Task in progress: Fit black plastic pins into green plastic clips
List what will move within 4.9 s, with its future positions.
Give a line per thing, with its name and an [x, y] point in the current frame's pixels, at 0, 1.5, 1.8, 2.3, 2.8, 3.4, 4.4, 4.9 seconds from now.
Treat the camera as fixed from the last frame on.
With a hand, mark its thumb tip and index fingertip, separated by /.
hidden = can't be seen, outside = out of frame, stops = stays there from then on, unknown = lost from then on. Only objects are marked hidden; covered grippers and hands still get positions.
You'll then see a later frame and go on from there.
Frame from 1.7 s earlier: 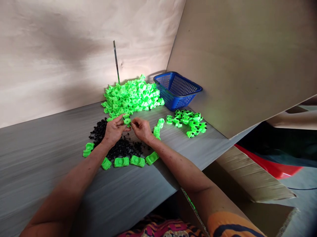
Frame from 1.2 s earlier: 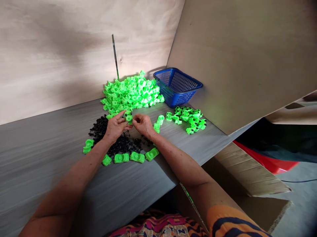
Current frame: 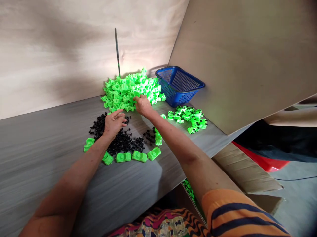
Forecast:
green plastic clip: [136, 99] [129, 119] [134, 120] [134, 120] [133, 119] [132, 119] [127, 116] [127, 116]
left hand: [126, 115]/[123, 109] [130, 116]/[129, 113] [135, 119]/[135, 114] [138, 120]/[137, 114] [135, 116]/[134, 112] [136, 117]/[134, 112] [126, 109]/[127, 112] [125, 111]/[126, 110]
right hand: [138, 104]/[134, 100] [133, 117]/[136, 117] [135, 115]/[136, 115] [136, 114]/[136, 116] [136, 115]/[136, 117] [135, 116]/[136, 120] [138, 135]/[139, 133] [136, 132]/[135, 134]

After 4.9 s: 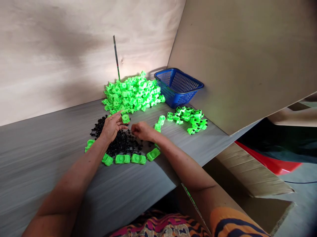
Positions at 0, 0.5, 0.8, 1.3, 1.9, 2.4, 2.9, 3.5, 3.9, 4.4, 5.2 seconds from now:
green plastic clip: [125, 118] [129, 119] [130, 119] [130, 118] [130, 119] [129, 118] [129, 118] [171, 103] hidden hidden hidden
green plastic clip: hidden hidden hidden hidden hidden hidden hidden hidden hidden [129, 107] [125, 119]
left hand: [123, 113]/[125, 112] [127, 118]/[130, 114] [130, 123]/[132, 115] [131, 125]/[133, 113] [133, 126]/[133, 114] [134, 124]/[132, 113] [133, 123]/[131, 111] [125, 119]/[123, 111] [125, 120]/[125, 114] [126, 114]/[124, 111] [127, 118]/[127, 114]
right hand: [135, 133]/[134, 136] [134, 124]/[133, 128] [135, 124]/[133, 127] [134, 122]/[132, 125] [134, 123]/[132, 126] [133, 122]/[135, 124] [133, 122]/[134, 125] [171, 108]/[169, 107] [143, 108]/[140, 99] [132, 111]/[131, 113] [136, 134]/[132, 136]

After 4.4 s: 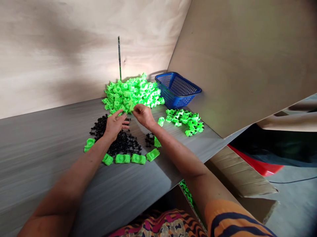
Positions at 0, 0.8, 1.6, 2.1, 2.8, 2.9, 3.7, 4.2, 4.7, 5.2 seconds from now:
green plastic clip: [131, 107] [127, 119] [135, 122] [134, 123] [132, 122] [132, 122] [130, 122] [127, 119] [127, 118] [130, 119]
left hand: [128, 114]/[125, 111] [128, 118]/[128, 114] [138, 122]/[138, 117] [138, 120]/[137, 117] [133, 118]/[134, 117] [133, 118]/[134, 118] [132, 117]/[133, 117] [126, 118]/[126, 113] [125, 119]/[124, 114] [129, 120]/[128, 116]
right hand: [133, 112]/[132, 113] [136, 134]/[132, 135] [139, 121]/[135, 122] [139, 121]/[135, 121] [136, 119]/[137, 120] [135, 119]/[136, 120] [134, 119]/[134, 121] [137, 140]/[133, 143] [135, 139]/[132, 142] [134, 123]/[136, 122]

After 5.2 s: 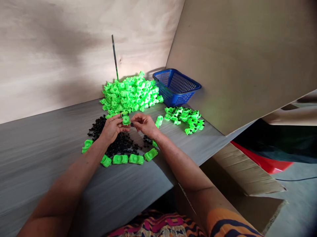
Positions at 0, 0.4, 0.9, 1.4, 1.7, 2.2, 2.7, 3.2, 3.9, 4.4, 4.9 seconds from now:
green plastic clip: [126, 119] [126, 119] [128, 118] [128, 119] [129, 117] [127, 115] [128, 115] [127, 116] [167, 110] hidden hidden
left hand: [125, 120]/[124, 116] [125, 120]/[124, 117] [127, 120]/[126, 116] [127, 120]/[127, 116] [132, 123]/[129, 113] [131, 121]/[125, 110] [131, 120]/[124, 108] [130, 119]/[124, 108] [129, 120]/[128, 113] [125, 119]/[126, 113] [126, 120]/[126, 114]
right hand: [129, 124]/[132, 122] [132, 121]/[134, 119] [133, 122]/[134, 122] [134, 122]/[133, 123] [134, 122]/[134, 123] [131, 118]/[133, 120] [132, 120]/[133, 123] [132, 120]/[132, 124] [169, 111]/[168, 108] [149, 115]/[145, 115] [139, 110]/[136, 105]

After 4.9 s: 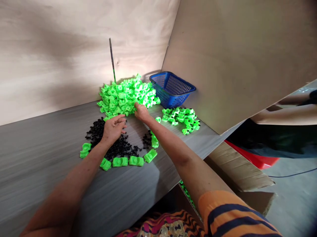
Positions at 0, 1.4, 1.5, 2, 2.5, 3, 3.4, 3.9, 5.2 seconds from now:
green plastic clip: [135, 105] [129, 123] [130, 123] [130, 123] [131, 124] [130, 123] [129, 123] [127, 122] [127, 121]
left hand: [125, 122]/[125, 116] [133, 126]/[128, 117] [134, 126]/[129, 117] [133, 127]/[130, 116] [134, 126]/[131, 117] [131, 120]/[129, 116] [131, 120]/[128, 116] [127, 118]/[126, 115] [127, 121]/[126, 114]
right hand: [138, 111]/[134, 107] [130, 116]/[137, 122] [129, 116]/[137, 123] [129, 116]/[137, 125] [131, 117]/[137, 125] [131, 119]/[134, 123] [131, 120]/[133, 123] [130, 120]/[131, 123] [132, 124]/[130, 125]

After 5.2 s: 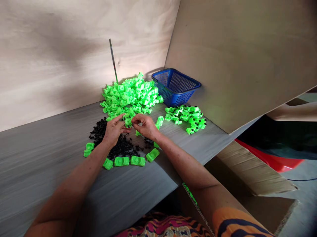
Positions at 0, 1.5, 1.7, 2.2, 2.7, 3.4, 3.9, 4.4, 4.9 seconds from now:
green plastic clip: [128, 120] [127, 118] [128, 118] [128, 120] [189, 104] hidden hidden hidden hidden
green plastic clip: [138, 133] [138, 133] [138, 133] [138, 133] [138, 133] [127, 125] [126, 124] [130, 126] [131, 124]
left hand: [128, 121]/[127, 113] [133, 123]/[127, 111] [131, 123]/[126, 111] [132, 124]/[127, 114] [130, 123]/[129, 119] [128, 128]/[128, 118] [127, 126]/[127, 117] [130, 127]/[128, 118] [133, 128]/[131, 118]
right hand: [133, 124]/[131, 125] [131, 121]/[133, 122] [130, 121]/[133, 123] [135, 124]/[133, 124] [185, 107]/[181, 107] [134, 126]/[130, 122] [140, 127]/[137, 127] [141, 122]/[139, 124] [136, 123]/[135, 125]

